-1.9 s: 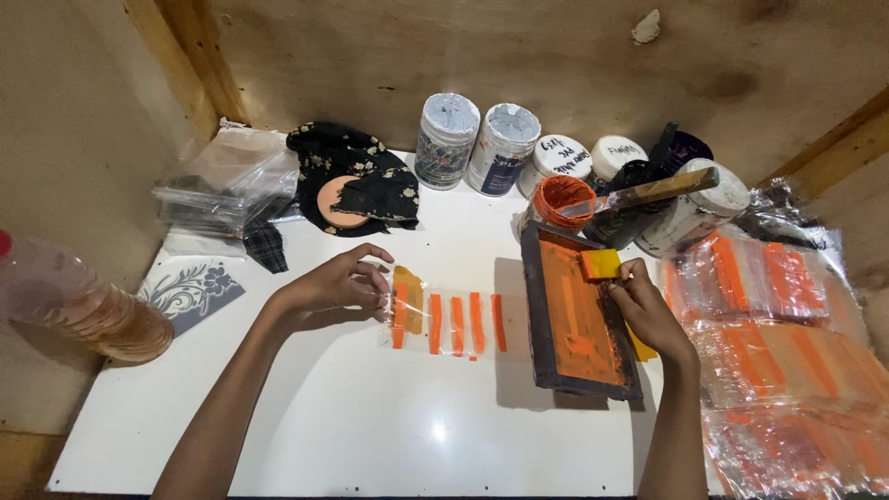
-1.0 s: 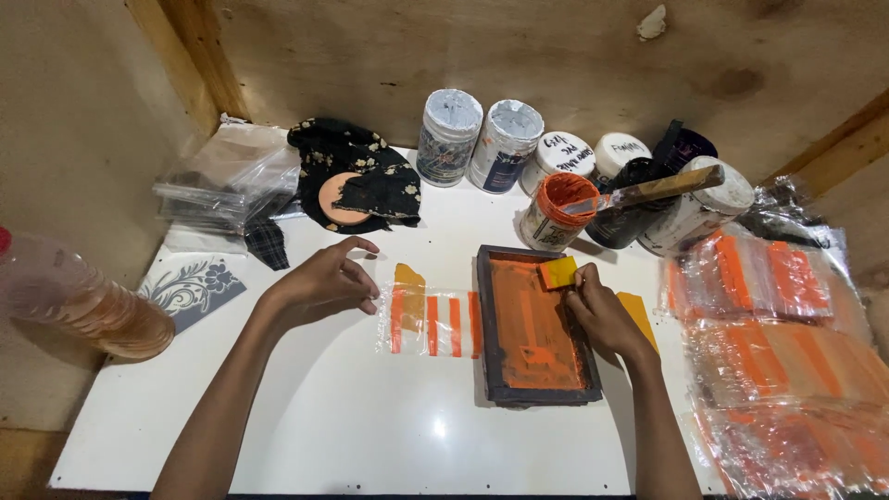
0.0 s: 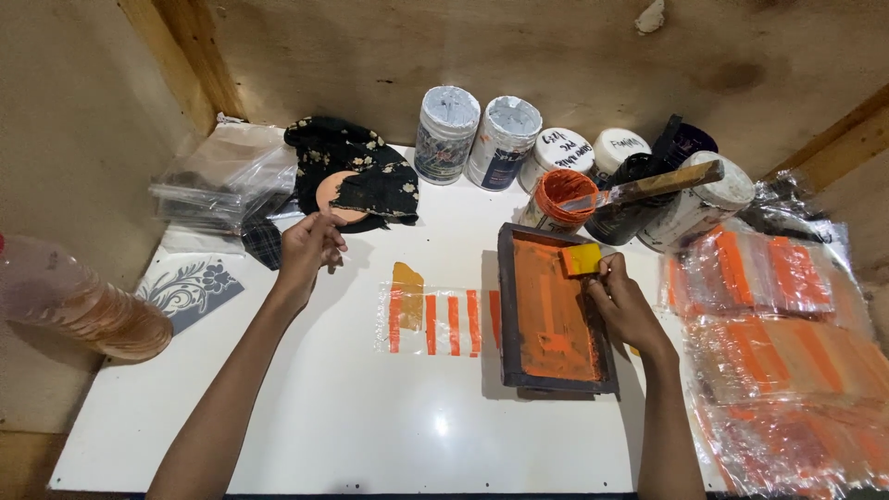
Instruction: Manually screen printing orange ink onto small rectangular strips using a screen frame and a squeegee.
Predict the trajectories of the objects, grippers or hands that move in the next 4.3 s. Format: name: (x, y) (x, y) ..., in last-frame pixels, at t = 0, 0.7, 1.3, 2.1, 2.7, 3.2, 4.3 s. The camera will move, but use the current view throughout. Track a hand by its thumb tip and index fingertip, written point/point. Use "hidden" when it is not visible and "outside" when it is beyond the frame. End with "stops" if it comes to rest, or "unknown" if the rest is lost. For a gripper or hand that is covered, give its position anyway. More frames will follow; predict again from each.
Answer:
dark screen printing frame with orange mesh: (556, 310) (542, 321) (529, 324) (527, 328) stops
small yellow squeegee: (582, 260) (564, 263) (551, 271) stops
left hand: (331, 216)/(344, 221) (329, 216)/(345, 223) (333, 215)/(347, 223) (336, 217)/(348, 225) (337, 218)/(348, 224) (337, 218)/(348, 224) (351, 229)/(356, 225)
right hand: (596, 283)/(602, 277) (580, 288)/(586, 279) (566, 294)/(570, 287) (565, 298)/(567, 290) (565, 299)/(566, 294) (564, 299)/(567, 295) (580, 265)/(591, 286)

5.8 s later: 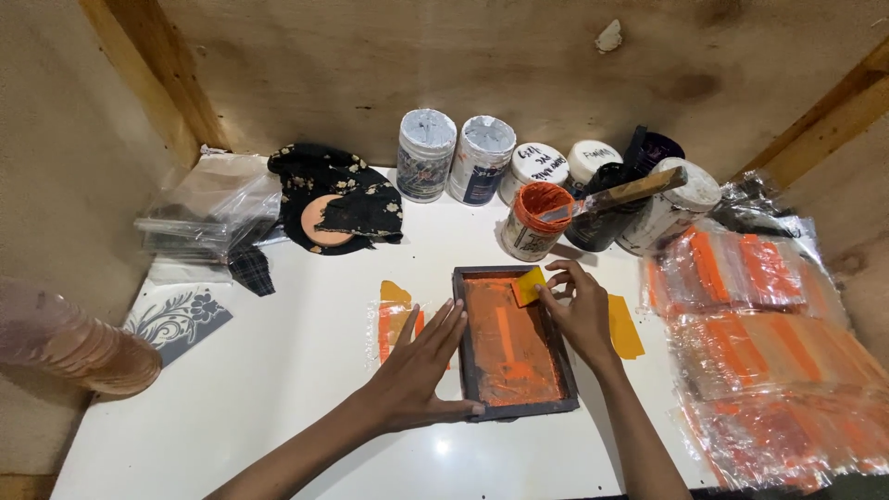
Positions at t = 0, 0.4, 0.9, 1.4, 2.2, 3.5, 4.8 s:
small yellow squeegee: (528, 286) (525, 287) (521, 279) (519, 280) (518, 285) (516, 288) (500, 288)
right hand: (538, 287)/(546, 270) (537, 288)/(542, 265) (540, 284)/(534, 268) (530, 284)/(526, 270) (526, 291)/(521, 275) (527, 297)/(526, 280) (511, 293)/(505, 281)

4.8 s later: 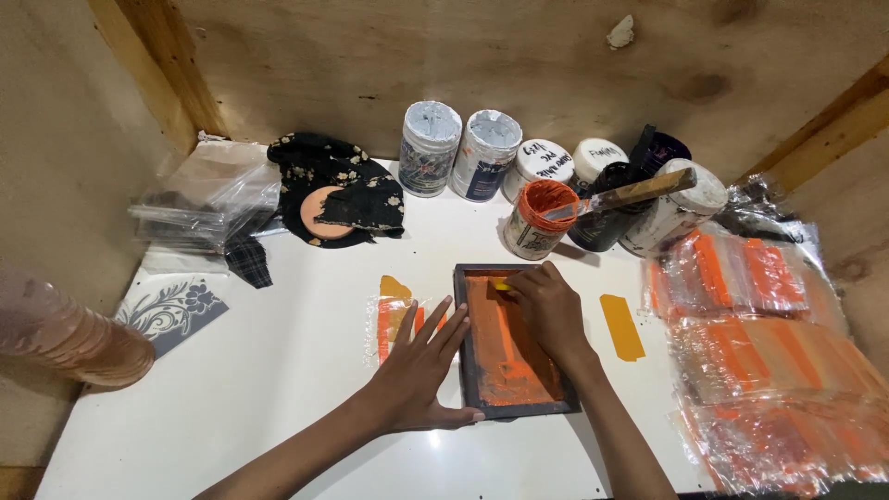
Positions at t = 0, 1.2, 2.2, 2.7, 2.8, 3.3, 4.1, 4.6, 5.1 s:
small yellow squeegee: (501, 286) (503, 303) (504, 311) (506, 314) (505, 319) (509, 338) (515, 362) (521, 370) (540, 372)
right hand: (513, 292)/(506, 280) (517, 312)/(508, 299) (515, 320)/(508, 304) (515, 324)/(511, 310) (521, 331)/(511, 316) (522, 361)/(515, 334) (528, 384)/(522, 358) (534, 389)/(527, 365) (564, 361)/(546, 352)

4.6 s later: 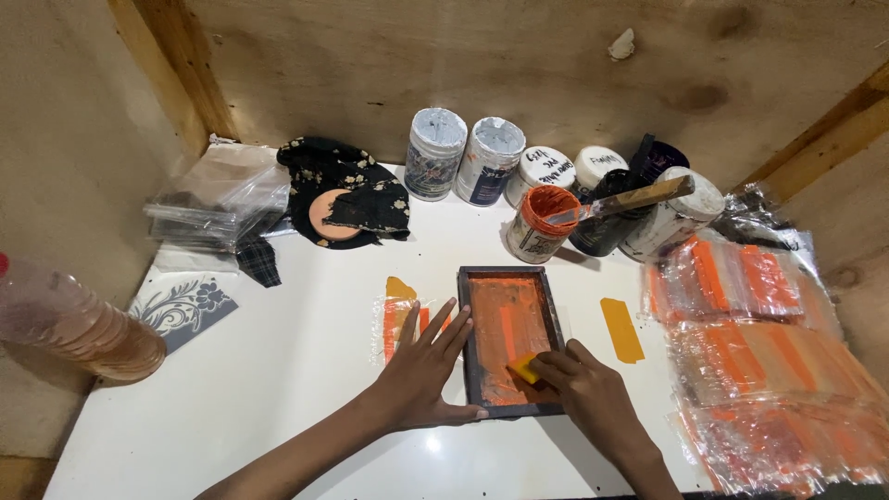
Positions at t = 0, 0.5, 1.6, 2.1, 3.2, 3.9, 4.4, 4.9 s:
small yellow squeegee: (524, 369) (543, 371) (536, 295) stops
clear plastic strip with orange stripes: (433, 314) (433, 314) (433, 314) (433, 314) (433, 314) (433, 314) (433, 314) (463, 337)
left hand: (487, 417)/(471, 320) (487, 419)/(470, 321) (454, 339)/(446, 288) (364, 285)/(371, 284) (375, 301)/(377, 298) stops
right hand: (536, 388)/(529, 365) (566, 361)/(549, 352) (547, 292)/(549, 276) (547, 293)/(546, 276) (548, 304)/(552, 280) (551, 318)/(551, 281) (548, 323)/(544, 299) (549, 322)/(546, 300)

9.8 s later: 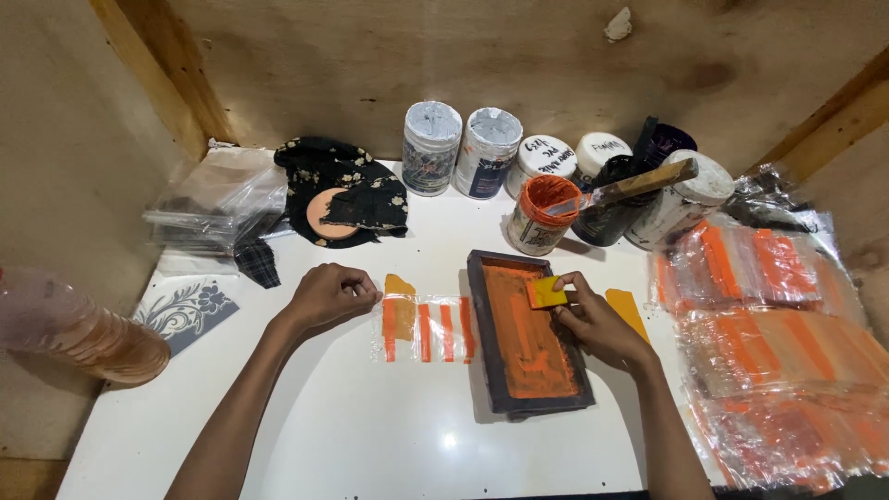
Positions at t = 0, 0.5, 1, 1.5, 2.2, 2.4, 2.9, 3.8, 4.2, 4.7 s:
dark screen printing frame with orange mesh: (528, 332) (577, 313) (607, 306) (605, 310) (598, 312) (582, 314) (531, 327) (522, 328) stops
small yellow squeegee: (547, 292) (597, 277) (623, 271) (621, 274) (615, 276) (601, 277) (551, 284) (543, 286) stops
left hand: (372, 299)/(372, 299) (380, 294)/(388, 302) (371, 332)/(384, 299) (375, 324)/(386, 282) (369, 322)/(380, 277) (367, 320)/(375, 286) (362, 281)/(365, 253) (350, 263)/(352, 251) stops
right hand: (559, 315)/(555, 297) (613, 302)/(611, 278) (640, 295)/(638, 272) (634, 297)/(634, 274) (628, 298)/(627, 276) (617, 297)/(614, 274) (566, 306)/(563, 286) (557, 307)/(552, 288) stops

